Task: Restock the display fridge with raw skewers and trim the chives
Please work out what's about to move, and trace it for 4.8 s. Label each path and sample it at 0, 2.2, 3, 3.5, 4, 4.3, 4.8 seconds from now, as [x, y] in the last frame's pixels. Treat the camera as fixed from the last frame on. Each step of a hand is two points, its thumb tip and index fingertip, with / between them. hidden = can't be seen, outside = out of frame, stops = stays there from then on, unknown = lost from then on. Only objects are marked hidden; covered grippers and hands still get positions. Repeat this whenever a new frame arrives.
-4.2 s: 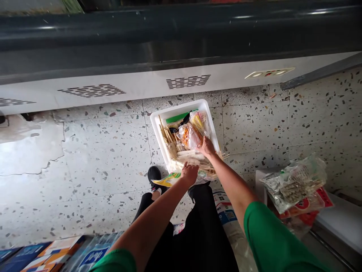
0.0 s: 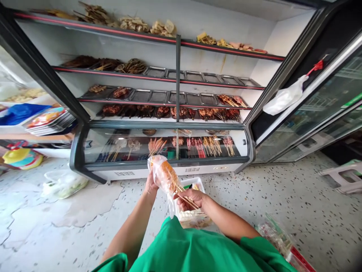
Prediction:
plastic bag of orange meat skewers: [165, 175] [245, 170] [224, 126] [224, 135] [243, 141] [238, 143] [235, 128]
right hand: [178, 195]/[177, 199] [251, 194]/[243, 200] [226, 142]/[224, 148] [229, 154]/[227, 161] [248, 156]/[247, 163] [246, 159]/[245, 166] [240, 140]/[242, 145]

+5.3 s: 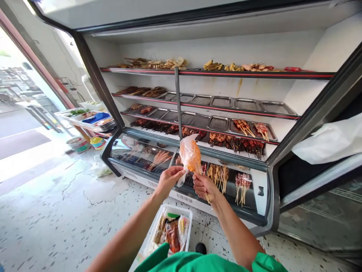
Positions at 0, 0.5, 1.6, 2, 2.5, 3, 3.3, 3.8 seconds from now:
plastic bag of orange meat skewers: [191, 155] [196, 146] [207, 121] [203, 122] [200, 121] [198, 127] [198, 129] [200, 126]
left hand: [185, 171]/[184, 169] [183, 158]/[183, 160] [192, 131]/[192, 132] [198, 131]/[196, 127] [195, 123]/[198, 121] [195, 125]/[194, 124] [198, 128]/[197, 128] [194, 124]/[194, 124]
right hand: [195, 172]/[195, 179] [202, 161]/[202, 167] [212, 130]/[214, 133] [208, 130]/[210, 134] [203, 131]/[204, 135] [197, 139]/[200, 139] [197, 140]/[200, 142] [203, 139]/[205, 140]

